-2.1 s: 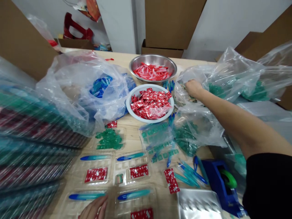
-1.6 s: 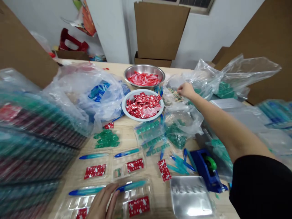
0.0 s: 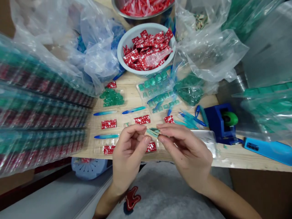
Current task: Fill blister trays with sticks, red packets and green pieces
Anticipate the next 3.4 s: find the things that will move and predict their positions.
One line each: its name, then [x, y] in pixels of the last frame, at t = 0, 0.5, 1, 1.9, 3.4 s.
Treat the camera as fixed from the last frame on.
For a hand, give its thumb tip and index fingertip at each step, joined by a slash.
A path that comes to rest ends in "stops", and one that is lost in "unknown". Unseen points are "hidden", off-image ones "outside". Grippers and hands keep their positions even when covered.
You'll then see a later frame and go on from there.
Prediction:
bunch of small green-beige sticks: [153, 133] [156, 138] [158, 139] [160, 140] [92, 124]
left hand: [147, 136]/[146, 130] [146, 139]/[150, 138] [150, 142]/[154, 137] [154, 143]/[156, 137] [90, 126]/[89, 125]
right hand: [160, 136]/[157, 133] [165, 142]/[161, 133] [168, 143]/[160, 140] [168, 142]/[159, 138] [135, 141]/[136, 138]

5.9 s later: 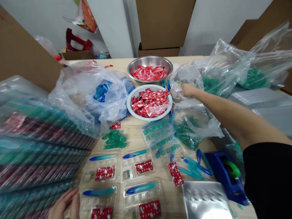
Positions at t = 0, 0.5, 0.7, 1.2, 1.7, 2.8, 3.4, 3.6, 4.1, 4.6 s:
bunch of small green-beige sticks: hidden [191, 74] [192, 83] [165, 170] [164, 179] [156, 182] [154, 185] [155, 186] [156, 189] [156, 190]
right hand: [179, 80]/[177, 83] [188, 75]/[187, 77] [188, 88]/[191, 88] [156, 197]/[161, 193] [161, 209]/[165, 200] [157, 202]/[159, 201] [161, 204]/[158, 207] [167, 206]/[162, 206] [173, 218]/outside [164, 208]/[160, 206]

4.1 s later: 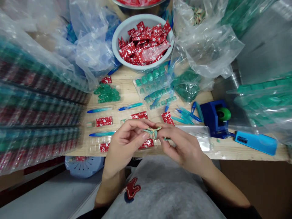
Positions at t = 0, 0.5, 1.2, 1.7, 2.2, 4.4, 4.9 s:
bunch of small green-beige sticks: [153, 131] [151, 133] [143, 135] [73, 146] [90, 145] [91, 148] [91, 148]
left hand: [149, 135]/[148, 129] [147, 136]/[144, 132] [143, 137]/[139, 132] [73, 149]/[67, 149] [87, 147]/[85, 145] unknown
right hand: [162, 139]/[154, 142] [154, 132]/[151, 130] [150, 139]/[147, 136] [165, 127]/[162, 123] [148, 127]/[148, 123] unknown

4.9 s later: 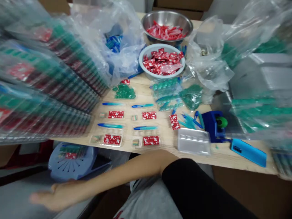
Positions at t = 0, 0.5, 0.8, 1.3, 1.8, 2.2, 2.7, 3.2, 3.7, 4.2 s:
clear insert with green pieces: hidden [176, 84] [172, 85] [169, 87] [169, 99] [189, 126] [162, 128] [147, 135] [149, 136] [149, 136]
clear insert with green pieces: hidden hidden hidden hidden hidden hidden hidden [160, 96] [162, 98] [152, 95]

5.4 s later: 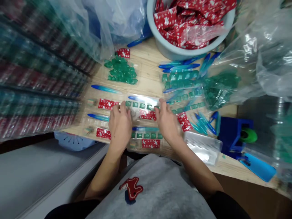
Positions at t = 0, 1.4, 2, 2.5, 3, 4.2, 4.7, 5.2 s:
clear insert with green pieces: [181, 77] [190, 91] [109, 96] [109, 95] [102, 95] [104, 93] stops
clear insert with green pieces: hidden hidden hidden hidden [179, 83] [158, 85] [92, 124] [101, 124]
left hand: [129, 111]/[126, 102] [190, 130]/[213, 122] [78, 115]/[74, 110] [91, 103]/[76, 99] [108, 104]/[100, 95] [136, 121]/[128, 112] [57, 135]/[46, 124] [83, 126]/[80, 122]
right hand: [156, 109]/[156, 102] [253, 125]/[213, 107] [124, 100]/[124, 92] [116, 87]/[111, 86] [119, 96]/[115, 89] [174, 120]/[166, 108] [122, 132]/[123, 122] [117, 123]/[114, 118]

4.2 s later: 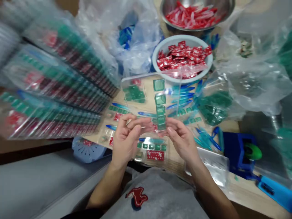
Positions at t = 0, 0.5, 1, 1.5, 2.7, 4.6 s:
blister tray with blue pen and red packet: [109, 136] [109, 136] [109, 136] [112, 147] [151, 134] [146, 134]
clear insert with green pieces: [156, 103] [110, 130] [113, 134] [112, 145] [152, 132] [148, 130]
left hand: [140, 124]/[135, 119] [88, 136]/[83, 128] [99, 135]/[98, 131] [96, 149]/[99, 147] [131, 127]/[133, 122] unknown
right hand: [167, 127]/[163, 119] [130, 137]/[131, 130] [126, 133]/[124, 129] [129, 143]/[129, 131] [161, 135]/[165, 138] [163, 142]/[163, 140]

